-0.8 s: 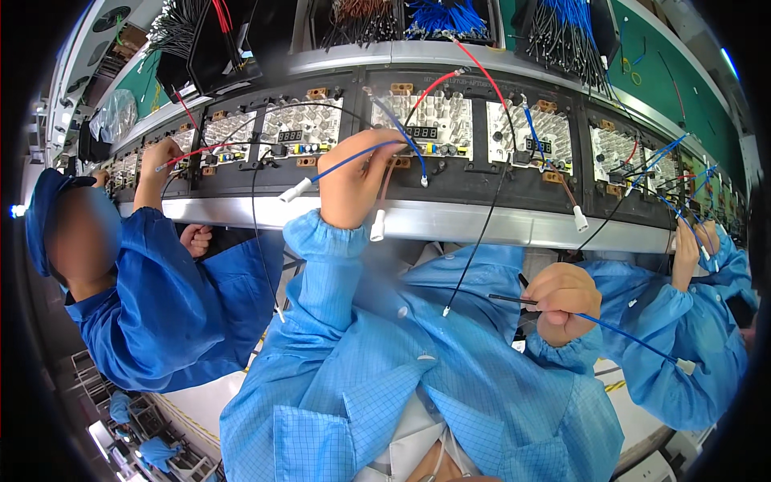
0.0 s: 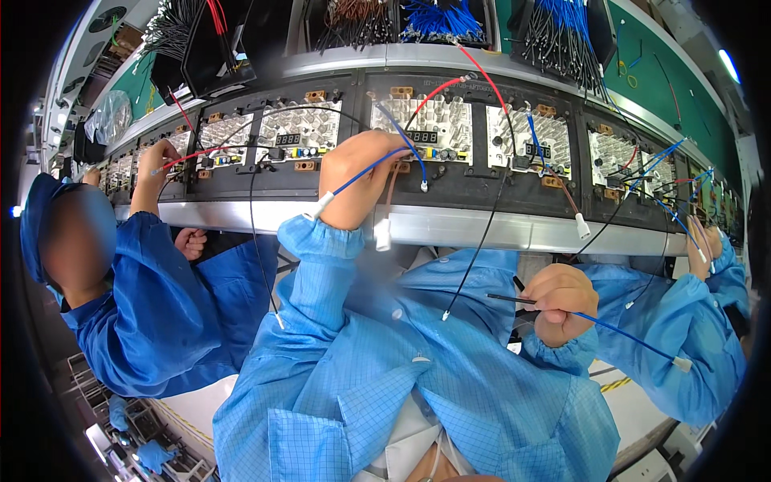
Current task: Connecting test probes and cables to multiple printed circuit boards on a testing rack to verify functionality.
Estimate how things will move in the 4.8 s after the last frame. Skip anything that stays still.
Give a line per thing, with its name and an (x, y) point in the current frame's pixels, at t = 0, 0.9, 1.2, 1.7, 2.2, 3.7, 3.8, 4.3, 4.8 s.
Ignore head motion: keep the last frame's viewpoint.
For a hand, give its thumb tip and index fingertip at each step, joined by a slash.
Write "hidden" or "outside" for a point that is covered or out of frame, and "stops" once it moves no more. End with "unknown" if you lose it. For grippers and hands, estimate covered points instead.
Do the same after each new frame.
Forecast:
blue wire with white connector: (359, 175) (363, 147) (376, 147) (404, 143) (436, 231) stops
blue wire with white connector: (618, 331) (607, 323) (604, 320) (607, 309) (627, 226) (603, 161) (606, 160) (600, 200) (540, 226)
left hand: (398, 153)/(404, 143) (402, 144)/(403, 136) (406, 146)/(407, 138) (414, 149)/(425, 140) (406, 154)/(423, 147) (378, 122)/(387, 114) (379, 122)/(387, 114) (372, 140)/(379, 136) (351, 235)/(355, 220)
right hand: (540, 326)/(538, 301) (552, 322)/(546, 295) (552, 321)/(546, 292) (558, 306)/(552, 281) (578, 186)/(576, 182) (558, 159)/(553, 157) (561, 152)/(555, 149) (582, 197)/(588, 178) (512, 282)/(507, 276)

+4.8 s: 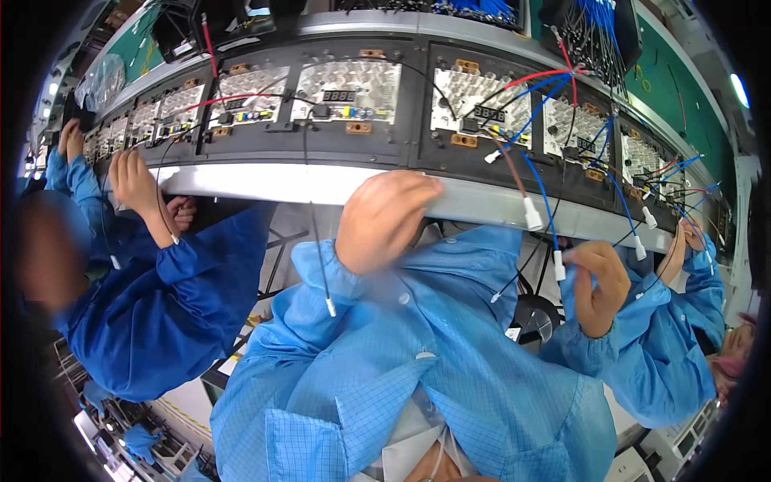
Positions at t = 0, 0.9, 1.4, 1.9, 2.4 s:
long black wire with white connector: (371, 58) (371, 58) (348, 56) (327, 60) (376, 70)
left hand: (415, 211)/(425, 194) (244, 124)/(206, 99) (255, 93)/(249, 63) (222, 112)/(213, 88) (254, 201)/(246, 186)
right hand: (576, 265)/(575, 260) (417, 293)/(383, 254) (444, 295)/(416, 270) stops

